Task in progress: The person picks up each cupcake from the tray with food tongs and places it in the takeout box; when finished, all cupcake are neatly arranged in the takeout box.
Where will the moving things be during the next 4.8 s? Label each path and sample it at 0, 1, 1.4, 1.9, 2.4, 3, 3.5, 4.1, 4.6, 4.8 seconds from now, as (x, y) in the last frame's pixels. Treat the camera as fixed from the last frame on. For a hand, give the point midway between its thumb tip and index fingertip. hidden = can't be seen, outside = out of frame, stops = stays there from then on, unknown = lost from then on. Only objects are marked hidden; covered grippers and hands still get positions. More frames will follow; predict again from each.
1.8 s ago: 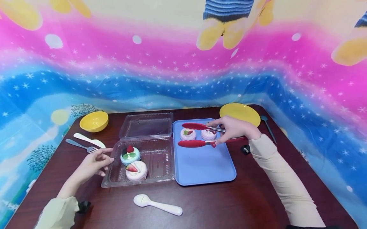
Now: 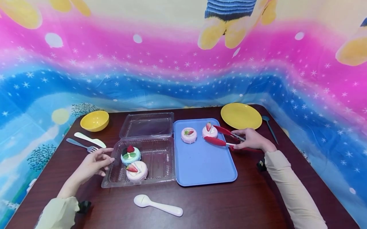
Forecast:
red food tongs: (232, 139) (231, 129) (221, 124) (191, 136) (180, 145) (175, 147) stops
pink cupcake with strawberry: (210, 132) (209, 121) (195, 115) (164, 134) (153, 147) (150, 151) stops
right hand: (229, 140) (229, 130) (219, 125) (190, 136) (178, 144) (173, 147) (171, 147) stops

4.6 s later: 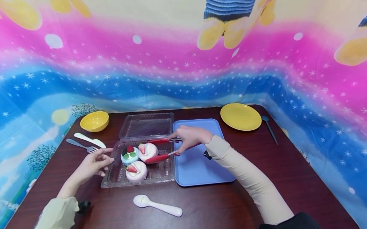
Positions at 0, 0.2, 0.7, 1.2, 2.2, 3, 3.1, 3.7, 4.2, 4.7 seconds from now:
red food tongs: (172, 146) (172, 147) (172, 147) (172, 147) (173, 148) (173, 148) (173, 148) (173, 146) (176, 144) (204, 133)
right hand: (169, 147) (169, 147) (169, 147) (169, 147) (169, 148) (170, 148) (170, 148) (170, 146) (174, 144) (201, 133)

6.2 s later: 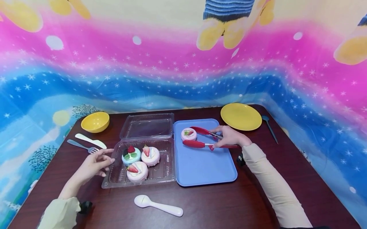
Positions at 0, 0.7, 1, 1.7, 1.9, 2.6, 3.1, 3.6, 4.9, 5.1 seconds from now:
red food tongs: (210, 139) (210, 140) (210, 140) (210, 140) (209, 139) (195, 144) (186, 151) (182, 155) (179, 150) (178, 149)
pink cupcake with kiwi and strawberry: (189, 135) (189, 135) (189, 135) (189, 134) (187, 134) (169, 145) (160, 157) (158, 164) stops
right hand: (208, 139) (207, 140) (207, 140) (207, 140) (206, 139) (194, 144) (185, 151) (180, 154) (176, 148) (175, 147)

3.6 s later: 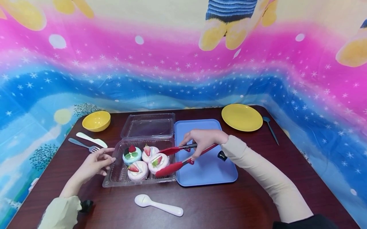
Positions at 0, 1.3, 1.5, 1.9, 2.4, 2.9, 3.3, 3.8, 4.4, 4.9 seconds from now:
red food tongs: (183, 155) (180, 150) (179, 149) stops
right hand: (181, 154) (177, 148) (176, 147) stops

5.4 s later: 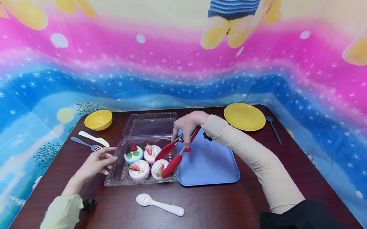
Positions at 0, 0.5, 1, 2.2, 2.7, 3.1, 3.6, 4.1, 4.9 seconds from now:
red food tongs: (179, 148) (180, 147) (179, 147) (178, 147) (179, 147) (180, 147) (181, 146) (191, 136) (223, 128)
right hand: (176, 145) (176, 145) (175, 145) (174, 145) (175, 144) (176, 144) (177, 144) (188, 136) (220, 125)

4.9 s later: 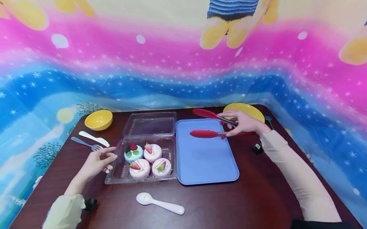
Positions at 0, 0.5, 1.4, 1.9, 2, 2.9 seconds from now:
red food tongs: (222, 127) (251, 124) (253, 145) (254, 147) stops
right hand: (219, 124) (249, 126) (251, 142) (252, 144) stops

